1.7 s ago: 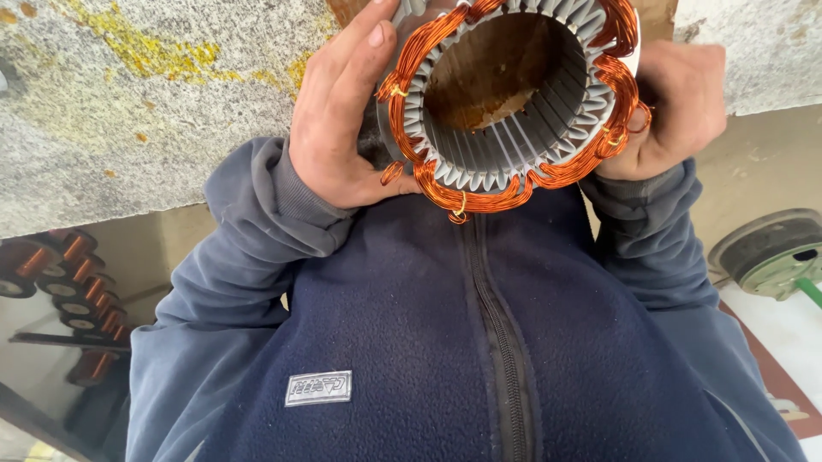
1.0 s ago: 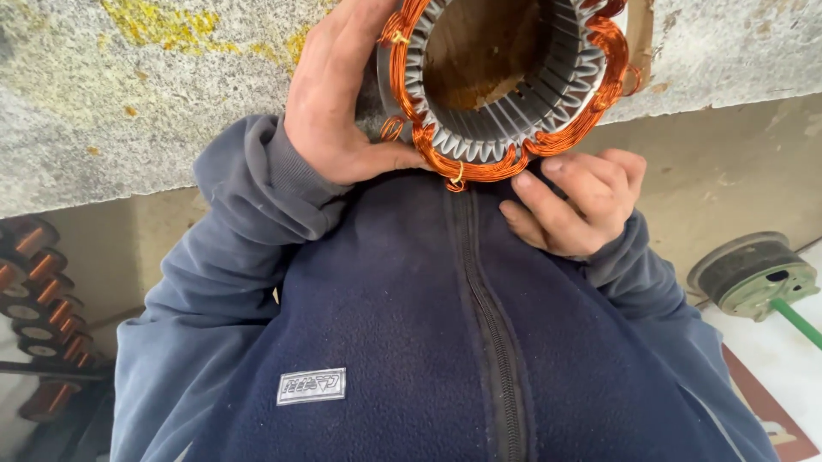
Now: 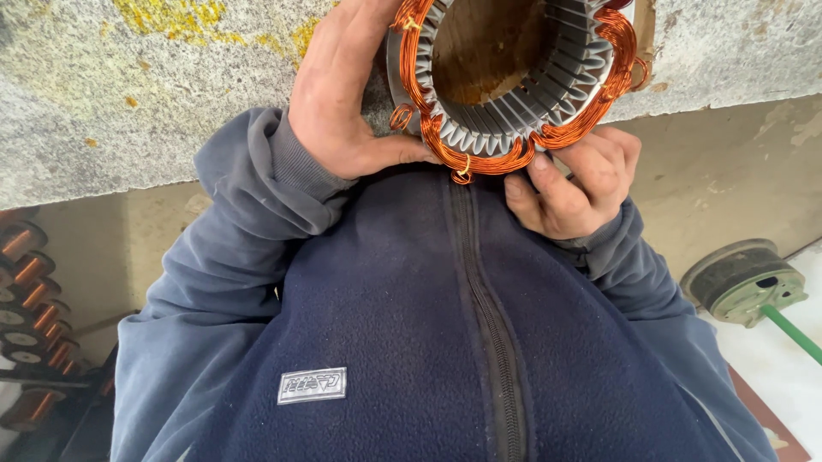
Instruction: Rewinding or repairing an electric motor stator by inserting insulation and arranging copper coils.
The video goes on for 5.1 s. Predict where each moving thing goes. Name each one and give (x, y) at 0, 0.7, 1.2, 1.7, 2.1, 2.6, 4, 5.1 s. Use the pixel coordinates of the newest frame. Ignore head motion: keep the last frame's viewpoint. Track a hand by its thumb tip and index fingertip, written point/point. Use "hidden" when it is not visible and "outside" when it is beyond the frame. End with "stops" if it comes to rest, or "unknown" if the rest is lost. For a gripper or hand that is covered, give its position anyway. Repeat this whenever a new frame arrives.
motor stator with copper coils: (511, 56) (515, 55) (516, 55) (519, 51) (523, 51) (532, 46) (509, 98) (507, 73)
left hand: (427, 158)/outside (430, 156)/outside (432, 153)/outside (438, 153)/outside (434, 150)/outside (444, 134)/outside (440, 139)/(410, 4) (438, 139)/(408, 1)
right hand: (502, 169)/(536, 160) (513, 153)/(537, 159) (521, 150)/(541, 158) (523, 140)/(543, 153) (521, 129)/(541, 156) (529, 126)/(551, 144) (529, 197)/(541, 206) (520, 148)/(531, 147)

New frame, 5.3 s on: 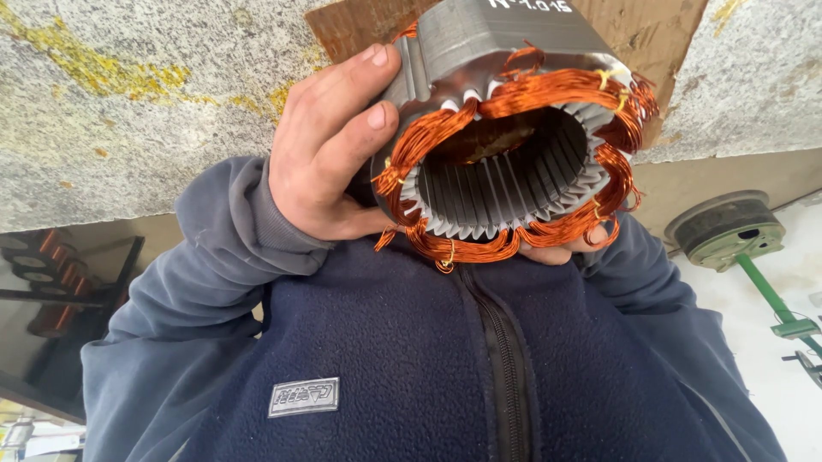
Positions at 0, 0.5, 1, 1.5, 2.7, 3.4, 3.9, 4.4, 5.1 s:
motor stator with copper coils: (506, 133) (525, 141) (521, 139) (524, 141) (523, 139) (513, 139) (516, 132) (519, 134) (517, 144)
left hand: (427, 202)/(387, 106) (421, 208)/(377, 103) (415, 219)/(368, 117) (423, 213)/(373, 109) (423, 213)/(371, 108) (415, 215)/(361, 110) (421, 218)/(362, 103) (423, 217)/(364, 104) (423, 221)/(364, 112)
right hand: (523, 201)/(534, 217) (510, 264)/(518, 261) (497, 245)/(511, 234) (499, 239)/(511, 241) (492, 239)/(507, 234) (487, 234)/(507, 239) (483, 230)/(523, 215) (482, 234)/(508, 227) (479, 245)/(497, 236)

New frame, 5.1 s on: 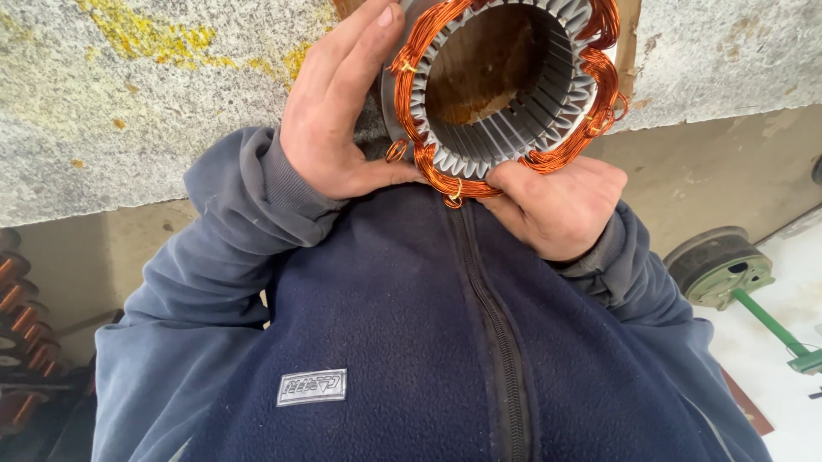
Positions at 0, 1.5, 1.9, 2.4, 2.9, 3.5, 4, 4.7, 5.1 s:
left hand: (424, 170)/(381, 26) (426, 169)/(383, 23) (426, 167)/(387, 23) (424, 169)/(387, 25) (425, 169)/(389, 23) (426, 168)/(391, 23) (429, 166)/(389, 23) (429, 159)/(449, 156) (426, 159)/(454, 171)
right hand: (474, 191)/(489, 175) (478, 192)/(488, 171) (480, 192)/(488, 172) (479, 190)/(489, 171) (479, 188)/(490, 168) (479, 188)/(490, 169) (479, 185)/(494, 169) (491, 178)/(519, 157) (503, 171)/(516, 163)

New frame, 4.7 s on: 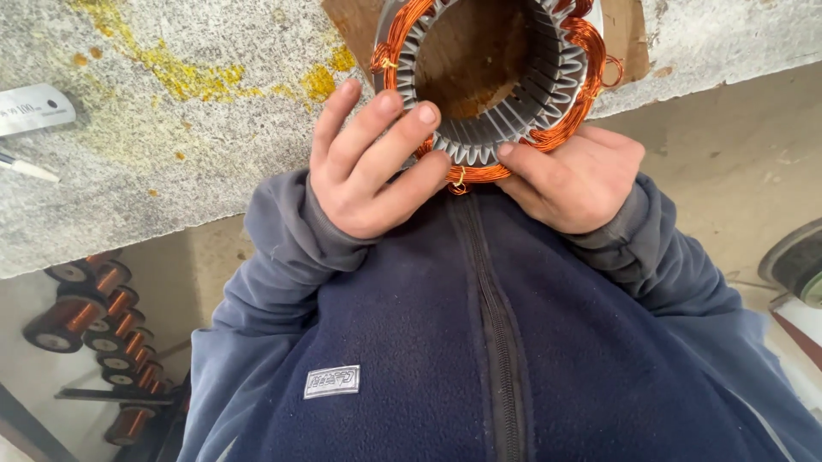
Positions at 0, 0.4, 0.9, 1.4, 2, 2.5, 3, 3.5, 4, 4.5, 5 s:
motor stator with copper coils: (488, 69) (491, 75) (488, 65) (498, 73) (500, 57) (491, 63) (482, 76) (480, 74) (484, 71) (490, 63) (490, 62)
left hand: (428, 160)/(443, 154) (426, 160)/(449, 168) (426, 164)/(450, 153) (440, 164)/(464, 173) (438, 161)/(467, 141) (419, 162)/(377, 132) (420, 165)/(363, 118) (419, 162)/(371, 108) (424, 158)/(379, 106) (422, 153)/(386, 104) (418, 152)/(386, 105)
right hand: (494, 171)/(510, 147) (500, 162)/(504, 153) (501, 165)/(511, 143) (507, 182)/(498, 169) (498, 156)/(525, 117) (489, 170)/(500, 143) (490, 182)/(494, 154) (485, 175)/(478, 150) (487, 175)/(470, 147) (467, 213)/(458, 162) (427, 204)/(416, 58)

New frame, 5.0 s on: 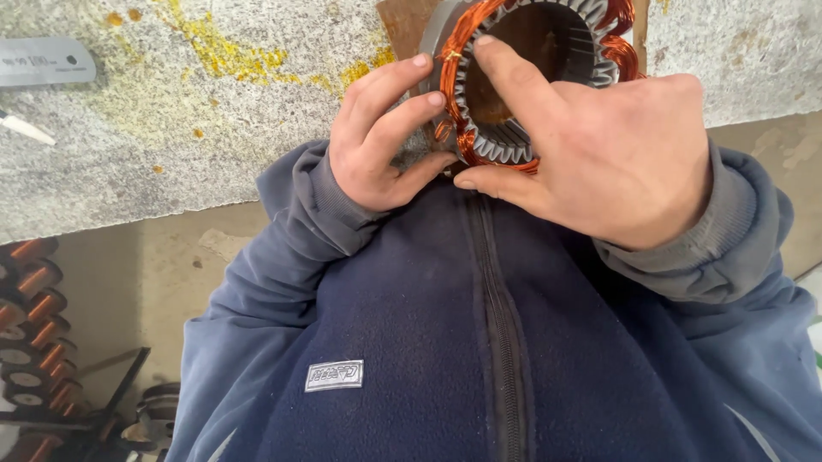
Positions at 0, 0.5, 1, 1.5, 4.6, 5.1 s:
motor stator with copper coils: (529, 67) (528, 79) (525, 88) (527, 75) hidden (515, 58)
left hand: (447, 150)/(434, 95) (437, 159)/(419, 99) (457, 123)/(416, 2) (459, 89)/outside unknown
right hand: (466, 189)/(480, 46) (613, 197)/(681, 140) (575, 158)/(635, 25) (568, 130)/(627, 19) unknown

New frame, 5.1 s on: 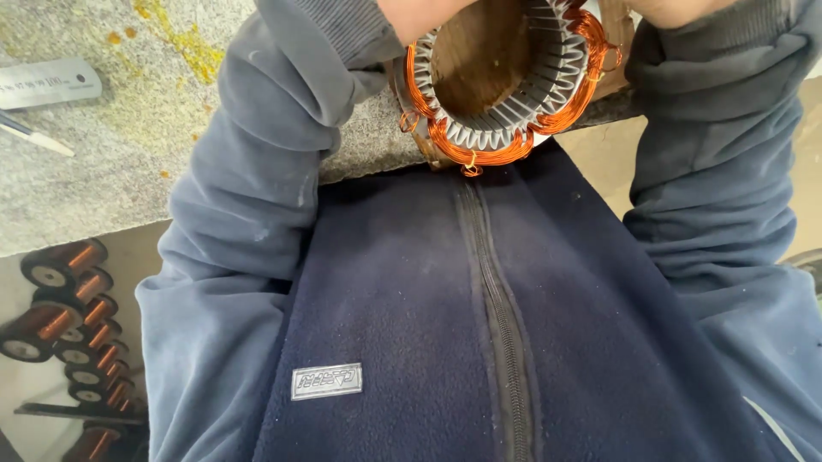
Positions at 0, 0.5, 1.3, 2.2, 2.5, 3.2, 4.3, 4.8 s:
motor stator with copper coils: (498, 62) (498, 62) (486, 86) (490, 86) (488, 87) (495, 92) (502, 107) (495, 119)

